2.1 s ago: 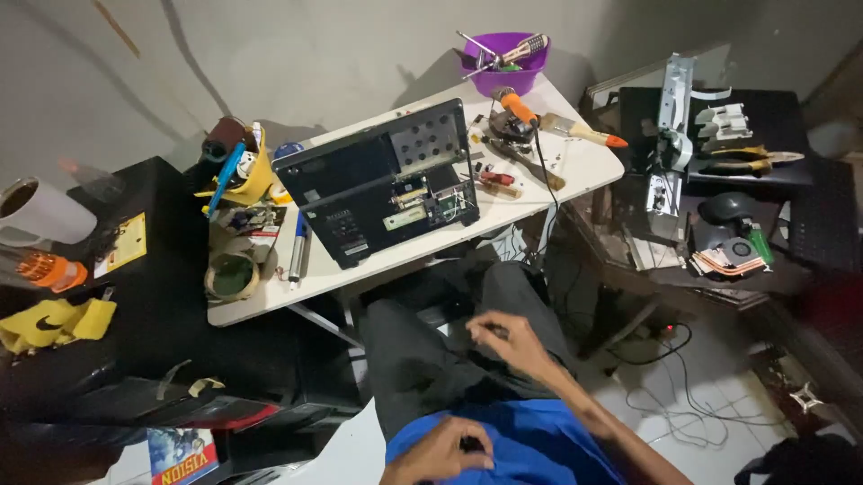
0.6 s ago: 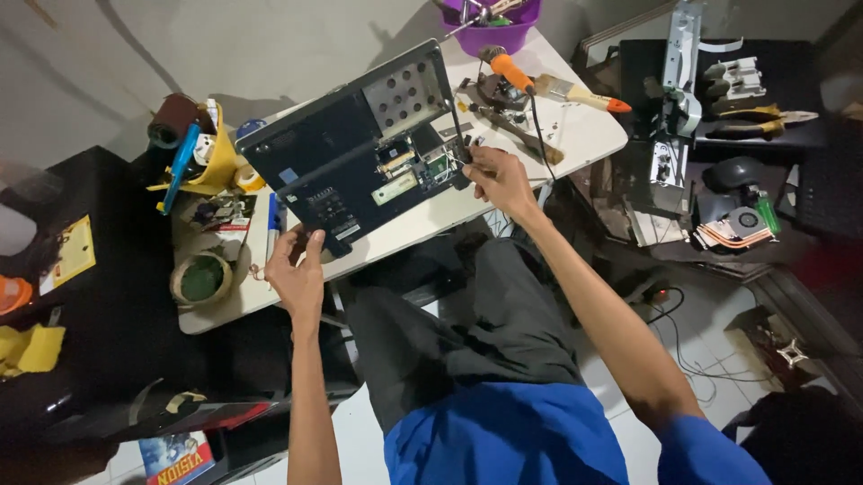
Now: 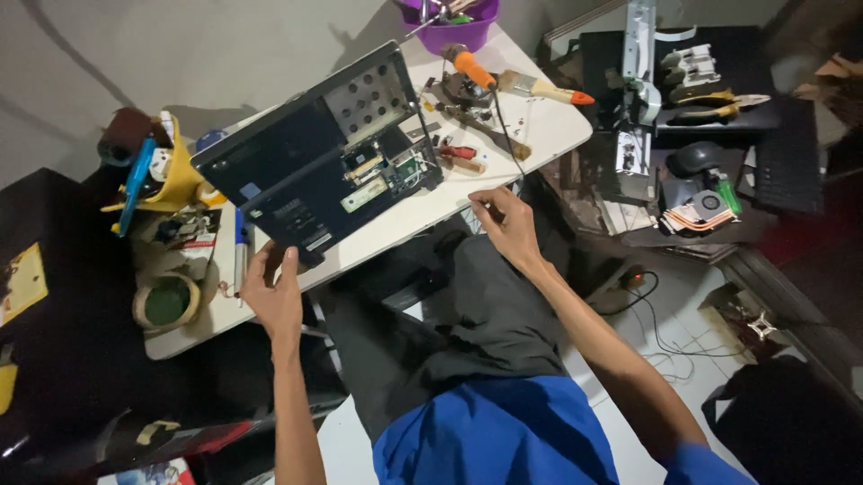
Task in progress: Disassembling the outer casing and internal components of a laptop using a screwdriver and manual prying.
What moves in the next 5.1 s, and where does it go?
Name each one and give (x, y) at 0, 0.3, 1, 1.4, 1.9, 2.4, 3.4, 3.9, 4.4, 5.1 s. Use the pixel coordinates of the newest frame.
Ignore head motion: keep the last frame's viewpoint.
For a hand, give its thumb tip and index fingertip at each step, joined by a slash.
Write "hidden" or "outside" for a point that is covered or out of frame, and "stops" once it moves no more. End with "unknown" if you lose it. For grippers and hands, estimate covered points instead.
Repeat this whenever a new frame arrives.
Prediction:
small orange-handled screwdriver: (461, 162) (461, 162) (465, 162) (484, 170) (540, 147) (531, 113) (544, 101) (558, 103) (450, 207) (407, 223)
left hand: (290, 247)/(278, 241) (284, 263)/(267, 253) (326, 279)/(301, 275) (445, 231)/(453, 225) (484, 203)/(495, 199) (390, 254)/(400, 249) (214, 171)/(215, 169) (215, 181)/(193, 157) (411, 233)/(410, 224) (357, 223)/(365, 225)
right hand: (477, 202)/(471, 196) (521, 156)/(521, 153) (466, 176)/(469, 160) (486, 180)/(485, 171) (524, 184)/(528, 150) (522, 131)/(523, 128) (540, 121)/(541, 123) (545, 103)/(550, 106) (413, 225)/(419, 234) (416, 232)/(400, 220)

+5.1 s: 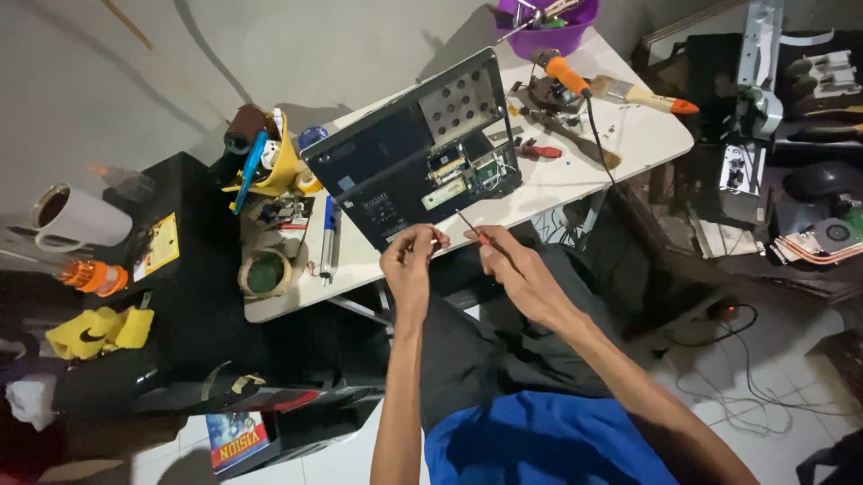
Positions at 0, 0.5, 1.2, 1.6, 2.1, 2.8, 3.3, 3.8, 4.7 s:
black laptop: (415, 151) (415, 151) (415, 151) (415, 151) (415, 151) (413, 169) (416, 173) (417, 179) (415, 185)
small orange-handled screwdriver: (479, 236) (469, 241) (464, 245) (469, 262) (457, 262) (510, 164) (523, 121) (526, 118) (500, 101)
left hand: (429, 230)/(436, 233) (424, 227)/(428, 221) (428, 232)/(431, 229) (435, 253)/(438, 253) (437, 247)/(439, 246) (320, 183)/(318, 180) (325, 188)/(327, 185) (327, 190)/(330, 193) (329, 204)/(333, 205)
right hand: (485, 244)/(471, 231) (473, 253)/(456, 225) (473, 257)/(454, 241) (473, 273)/(458, 254) (458, 272)/(454, 263) (491, 179)/(497, 196) (490, 133)/(511, 140) (491, 137)/(517, 136) (473, 123)/(499, 121)

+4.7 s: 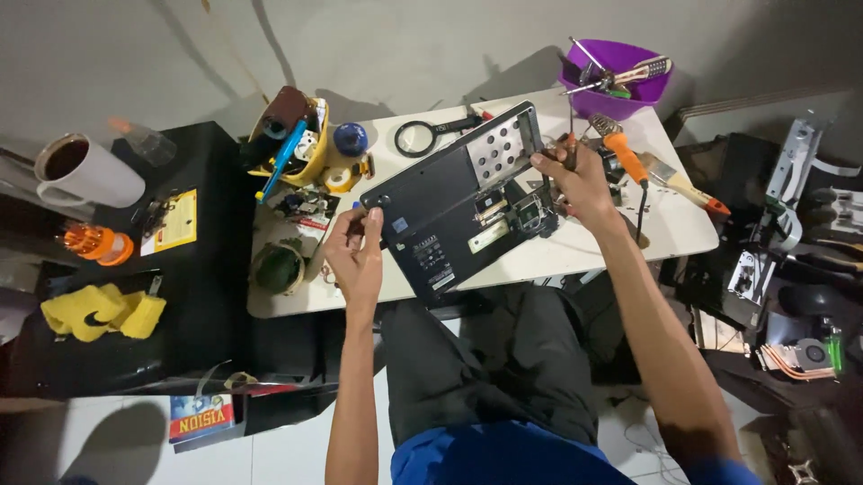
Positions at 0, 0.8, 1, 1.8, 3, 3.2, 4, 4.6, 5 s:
small orange-handled screwdriver: (570, 141) (462, 216) (458, 223) (442, 226) (418, 221) (412, 222) (408, 226) (401, 225) (396, 232)
left hand: (375, 211)/(377, 211) (381, 217)/(381, 215) (390, 220)/(378, 213) (386, 220)/(380, 218) stops
right hand: (535, 155)/(562, 160) (474, 230)/(460, 208) (472, 235)/(460, 213) (455, 240)/(443, 224) (432, 232)/(421, 221) (430, 236)/(414, 225) (410, 239)/(415, 224) (413, 240)/(403, 226) (414, 226)/(414, 219)

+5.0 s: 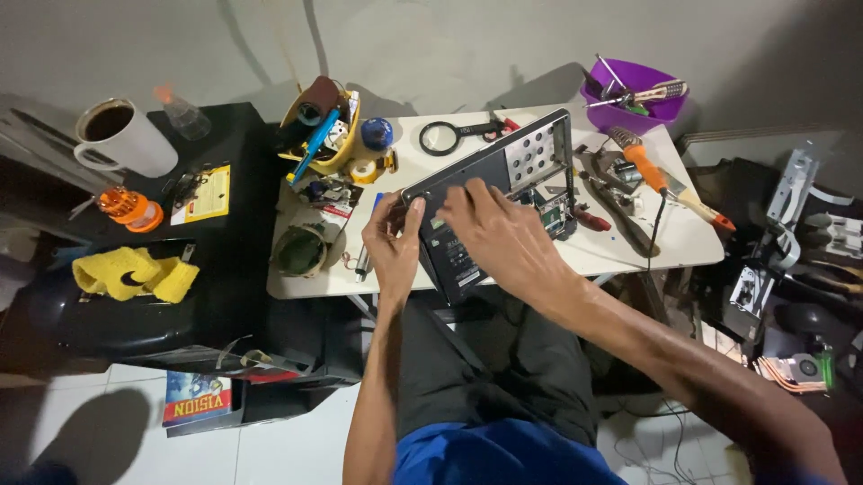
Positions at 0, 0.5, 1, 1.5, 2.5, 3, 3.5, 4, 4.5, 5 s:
black laptop: (483, 199) (487, 204) (493, 197) stops
right hand: (457, 209)/(458, 201) (461, 205)/(458, 203) (454, 208)/(470, 212) (454, 205)/(467, 204) (468, 206)/(464, 199) (468, 209)/(469, 204) (461, 210)/(475, 204) (459, 214)/(463, 208) (450, 210)/(464, 198) (456, 211)/(462, 206)

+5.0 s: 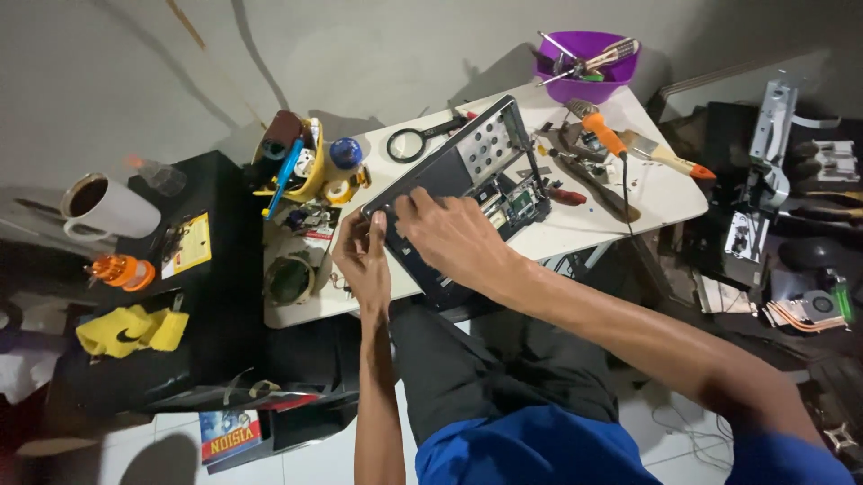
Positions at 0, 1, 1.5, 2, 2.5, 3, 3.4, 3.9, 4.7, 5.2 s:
small orange-handled screwdriver: hidden hidden (390, 215) (389, 214) (389, 213) (387, 218) (386, 219) (387, 218) (392, 234) (570, 221)
right hand: (412, 217)/(418, 211) (410, 214)/(417, 213) (408, 215)/(425, 219) (408, 211)/(417, 205) (406, 219)/(415, 213) (411, 222)/(417, 215) (418, 219)/(416, 220) (420, 217)/(410, 206) (401, 222)/(413, 217) (562, 226)/(565, 213)

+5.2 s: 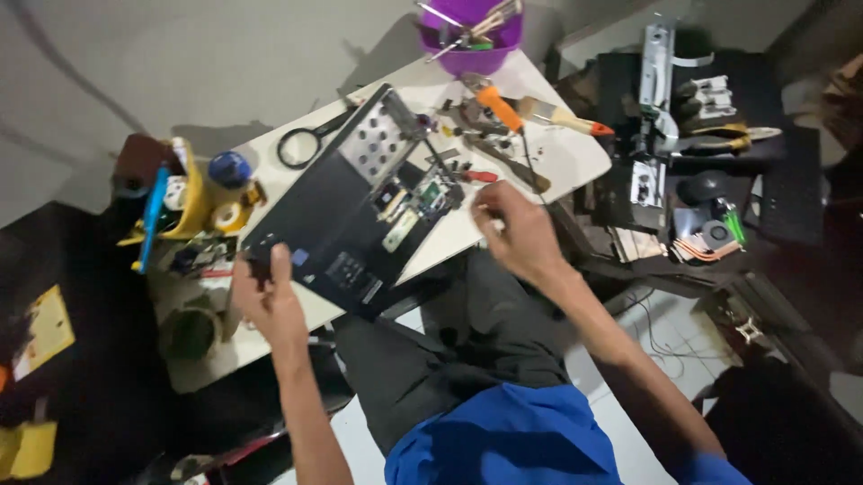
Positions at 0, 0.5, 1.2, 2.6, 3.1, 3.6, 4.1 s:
black laptop: (357, 209) (339, 222) (352, 225) (361, 229) (354, 228) (342, 244) (332, 251)
small orange-handled screwdriver: (483, 209) (574, 151) (468, 210) (472, 211) (465, 218) (463, 265) (459, 289)
left hand: (282, 250)/(262, 247) (256, 260)/(247, 247) (253, 259)/(243, 248) (259, 228)/(244, 219) (258, 233)/(242, 228) (244, 253)/(245, 253) (235, 229)/(213, 241)
right hand: (476, 215)/(477, 201) (569, 159)/(567, 152) (449, 207)/(444, 183) (452, 209)/(447, 201) (445, 219)/(447, 209) (445, 265)/(446, 245) (437, 293)/(438, 271)

